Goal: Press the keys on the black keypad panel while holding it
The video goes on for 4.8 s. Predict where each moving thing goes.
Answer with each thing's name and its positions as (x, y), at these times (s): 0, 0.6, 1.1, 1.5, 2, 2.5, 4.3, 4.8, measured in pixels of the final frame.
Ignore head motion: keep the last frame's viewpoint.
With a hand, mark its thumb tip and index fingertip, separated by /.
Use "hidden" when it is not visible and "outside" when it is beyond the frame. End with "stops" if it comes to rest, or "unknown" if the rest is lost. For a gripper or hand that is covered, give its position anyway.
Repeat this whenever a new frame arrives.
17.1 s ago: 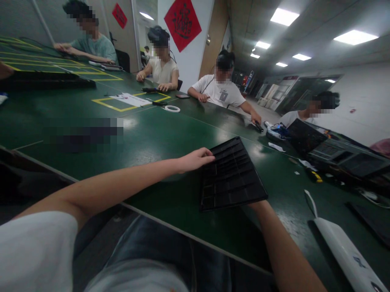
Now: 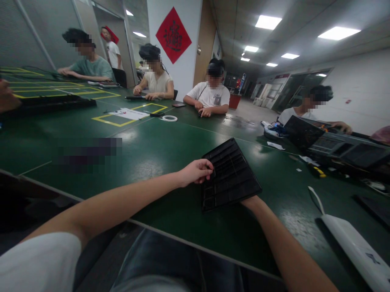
black keypad panel: (229, 174) (229, 174) (229, 175) (230, 176) (157, 133) (179, 136) (224, 173) (225, 173)
small black computer mouse: hidden hidden hidden hidden (274, 173) (255, 173) hidden hidden
left hand: (213, 172)/(212, 171) (212, 173)/(216, 173) (207, 165)/(206, 166) (218, 181)/(214, 173) (162, 135)/(152, 138) (177, 140)/(169, 142) (205, 158)/(204, 162) (207, 168)/(209, 167)
right hand: (225, 171)/(219, 166) (227, 177)/(223, 171) (226, 178)/(222, 170) (230, 173)/(220, 168) (274, 175)/(272, 169) (256, 177)/(257, 169) unknown

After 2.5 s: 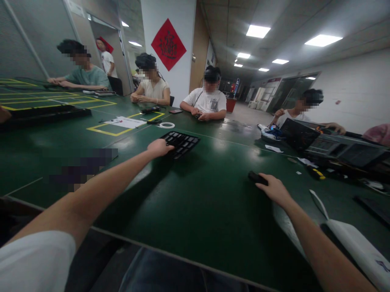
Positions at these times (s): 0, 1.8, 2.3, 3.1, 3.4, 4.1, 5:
black keypad panel: (178, 144) (226, 181) stops
left hand: (176, 148)/(168, 150) (206, 166)/(205, 170) (208, 176)/(210, 176) (207, 181)/(213, 184) (208, 180)/(212, 184) (215, 177)/(207, 183) (214, 192)/(214, 178)

